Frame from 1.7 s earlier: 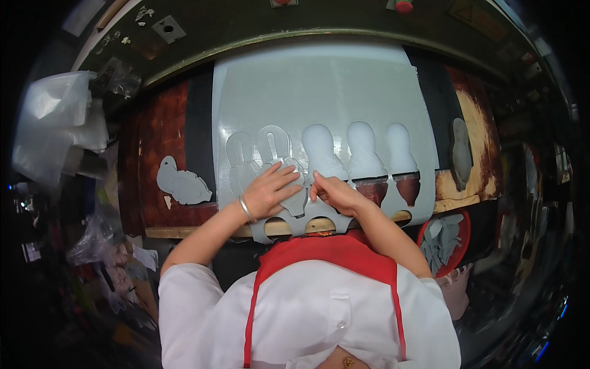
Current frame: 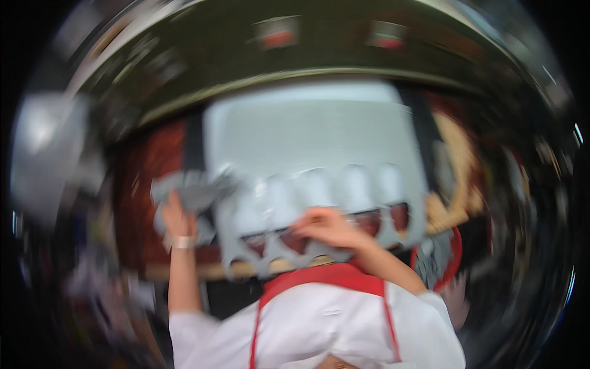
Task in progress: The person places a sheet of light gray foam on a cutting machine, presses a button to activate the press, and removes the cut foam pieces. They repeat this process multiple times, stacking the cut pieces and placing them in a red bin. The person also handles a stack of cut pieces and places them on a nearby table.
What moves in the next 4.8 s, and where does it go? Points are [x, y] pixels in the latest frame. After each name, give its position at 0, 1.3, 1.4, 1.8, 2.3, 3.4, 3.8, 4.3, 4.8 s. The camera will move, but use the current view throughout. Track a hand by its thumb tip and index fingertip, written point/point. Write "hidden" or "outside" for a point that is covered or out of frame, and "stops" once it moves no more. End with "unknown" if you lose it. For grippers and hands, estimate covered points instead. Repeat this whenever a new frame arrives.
sole-shaped metal cutting die: [444, 168] [444, 168] [444, 168] [444, 168] [440, 162] [260, 138] stops
gray foam sheet with cutouts: [313, 161] [313, 161] [313, 161] [320, 161] [320, 171] [307, 162] [294, 132] [287, 120] [290, 129]
bunch of gray foam cutouts: [194, 189] [178, 207] stops
sliding wooden table with white cutting board: [309, 175] [309, 175] [309, 175] [309, 175] [309, 175] [309, 175] [299, 156] [294, 153] [301, 164]
left hand: [190, 194]/[188, 190] outside outside [267, 150]/[254, 123] [257, 191]/[242, 173] [244, 173]/[229, 155] [226, 174]/[224, 182] [221, 163]/[220, 170] [228, 202]/[225, 208]
right hand: [300, 231]/[296, 229] [409, 211]/[406, 208] [413, 211]/[410, 207] [436, 189]/[448, 181] [433, 180]/[446, 169] [335, 128]/[354, 111] [387, 55]/[427, 59] [350, 149]/[354, 140] [281, 153]/[289, 120]

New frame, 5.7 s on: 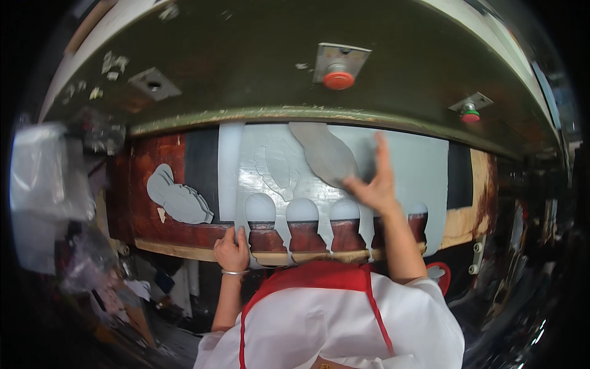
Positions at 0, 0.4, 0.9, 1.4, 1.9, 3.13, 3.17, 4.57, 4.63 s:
sole-shaped metal cutting die: [324, 153] [322, 150] [319, 146] [316, 142] [360, 170] hidden hidden [398, 170] [390, 169]
gray foam sheet with cutouts: [332, 192] [319, 144] [340, 156] [317, 196] stops
sliding wooden table with white cutting board: [318, 189] [318, 162] [330, 163] [346, 180] [338, 195] [385, 140] [383, 141] [324, 182] [324, 182]
left hand: [241, 229]/[237, 232] [228, 169]/[227, 178] [222, 167]/[221, 178] [227, 207]/[226, 212] [234, 241]/[234, 245] [217, 132]/[214, 133] [217, 133]/[214, 134] [214, 224]/[221, 232] [214, 223]/[221, 232]
right hand: [353, 173]/[383, 134] [432, 102]/[475, 116] [400, 178]/[403, 174] [323, 173]/[343, 144] [355, 204]/[387, 181] [384, 144]/[400, 138] [381, 149]/[393, 144] [394, 202]/[424, 186] [392, 201]/[422, 182]

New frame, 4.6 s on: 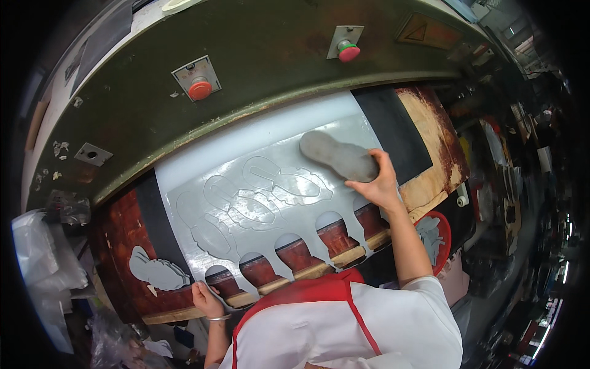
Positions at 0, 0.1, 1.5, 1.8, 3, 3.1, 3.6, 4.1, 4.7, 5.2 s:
sole-shaped metal cutting die: [339, 156] [332, 159] [348, 164] [352, 182] [440, 176] stops
bunch of gray foam cutouts: hidden hidden hidden hidden [398, 196] [369, 184] [356, 240] [312, 257] [160, 254] [250, 277]
sliding wooden table with white cutting board: [277, 198] [277, 198] [304, 205] [305, 211] [313, 217] stops
left hand: [198, 282]/[208, 289] [198, 281]/[208, 288] [210, 287]/[208, 294] [235, 320]/[232, 321] [399, 197]/[391, 186] [371, 169]/[360, 160] [375, 248]/[374, 222] [334, 270]/[336, 238] [179, 255]/[160, 234] [273, 314]/[281, 282]
right hand: [349, 183]/[367, 152] [347, 183]/[364, 150] [384, 179]/[384, 182] [375, 202]/[388, 177] [427, 214]/[432, 204] [415, 224]/[420, 208] [389, 231]/[393, 209] [390, 227]/[393, 206] [392, 226]/[395, 206] [376, 228]/[383, 206]

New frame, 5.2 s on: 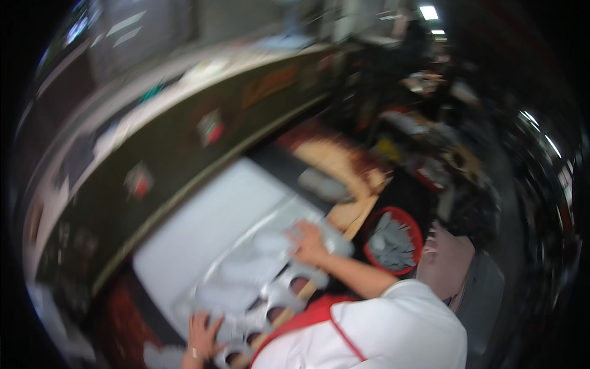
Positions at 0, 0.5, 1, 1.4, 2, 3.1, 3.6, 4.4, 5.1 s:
gray foam sheet with cutouts: [258, 281] [258, 281] [258, 281] [258, 281] [249, 275] [295, 272] [369, 313] hidden outside
bunch of gray foam cutouts: [198, 318] [167, 310] [134, 298] [181, 313] [158, 350] hidden hidden hidden hidden
left hand: [228, 343]/[221, 317] [190, 323]/[189, 306] [120, 307]/[121, 293] [174, 309]/[169, 296] [172, 362]/[162, 345] [214, 278]/[211, 276] [336, 261]/[328, 244] outside [390, 325]/[389, 326]
right hand: [291, 251]/[286, 231] [277, 247]/[275, 228] [275, 245]/[275, 225] [225, 309]/[212, 294] [307, 217]/[307, 205] [382, 282]/[378, 284] [416, 367]/[407, 368] unknown

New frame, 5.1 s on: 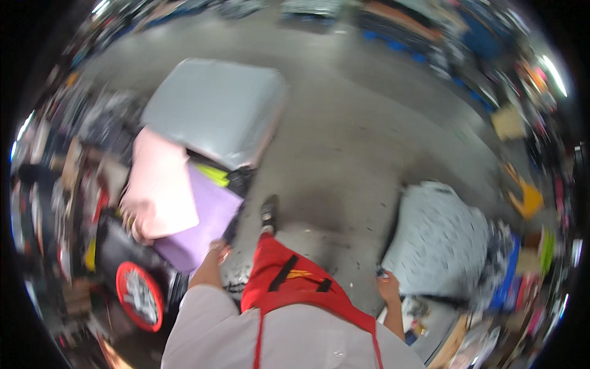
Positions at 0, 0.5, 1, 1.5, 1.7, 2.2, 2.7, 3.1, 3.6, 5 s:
uncut gray foam sheet: [217, 109] [220, 118] [205, 102] [181, 92] [178, 119] [213, 176] [153, 279] outside outside outside
left hand: [223, 240]/[225, 241] [239, 165]/[234, 170] [229, 128]/[230, 135] [239, 96]/[242, 100] [273, 134]/[283, 145] [244, 230]/[241, 212] [218, 357]/[194, 346] outside outside outside
right hand: [377, 279]/[383, 272] [328, 258]/[332, 251] [338, 230]/[342, 226] [318, 177]/[316, 181] [308, 120]/[283, 129] [215, 133]/[219, 133] [68, 338]/[61, 319] unknown

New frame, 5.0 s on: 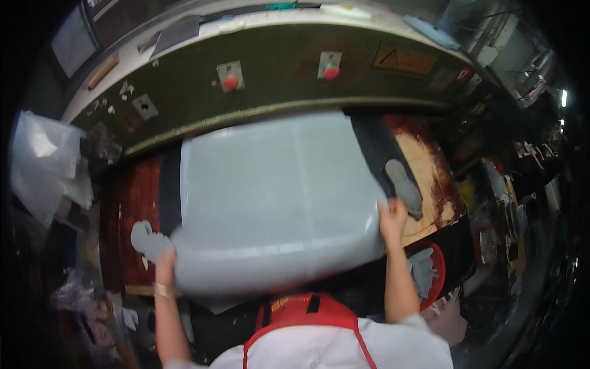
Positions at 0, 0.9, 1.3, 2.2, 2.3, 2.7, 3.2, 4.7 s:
sole-shaped metal cutting die: [404, 187] [403, 184] [336, 180] [212, 164] [212, 164] [212, 164] [212, 164] hidden
uncut gray foam sheet: [277, 203] [269, 186] [256, 179] [256, 161] [256, 161] [256, 161] [256, 161] hidden
sliding wooden table with white cutting board: [277, 194] [277, 194] [277, 194] [277, 194] [246, 176] [250, 168] [261, 174] [259, 175]
left hand: [173, 244]/[179, 243] [257, 187]/[240, 170] [215, 228]/[199, 210] [202, 200]/[195, 181] [200, 202]/[192, 185] [202, 178]/[201, 176] [206, 194]/[205, 195] [208, 190]/[208, 187]
right hand: [377, 201]/[385, 203] [407, 211]/[415, 185] [342, 219]/[358, 183] [296, 125]/[321, 111] [328, 94]/[358, 88] [333, 93]/[369, 91] [303, 182]/[304, 183] [333, 92]/[367, 90]

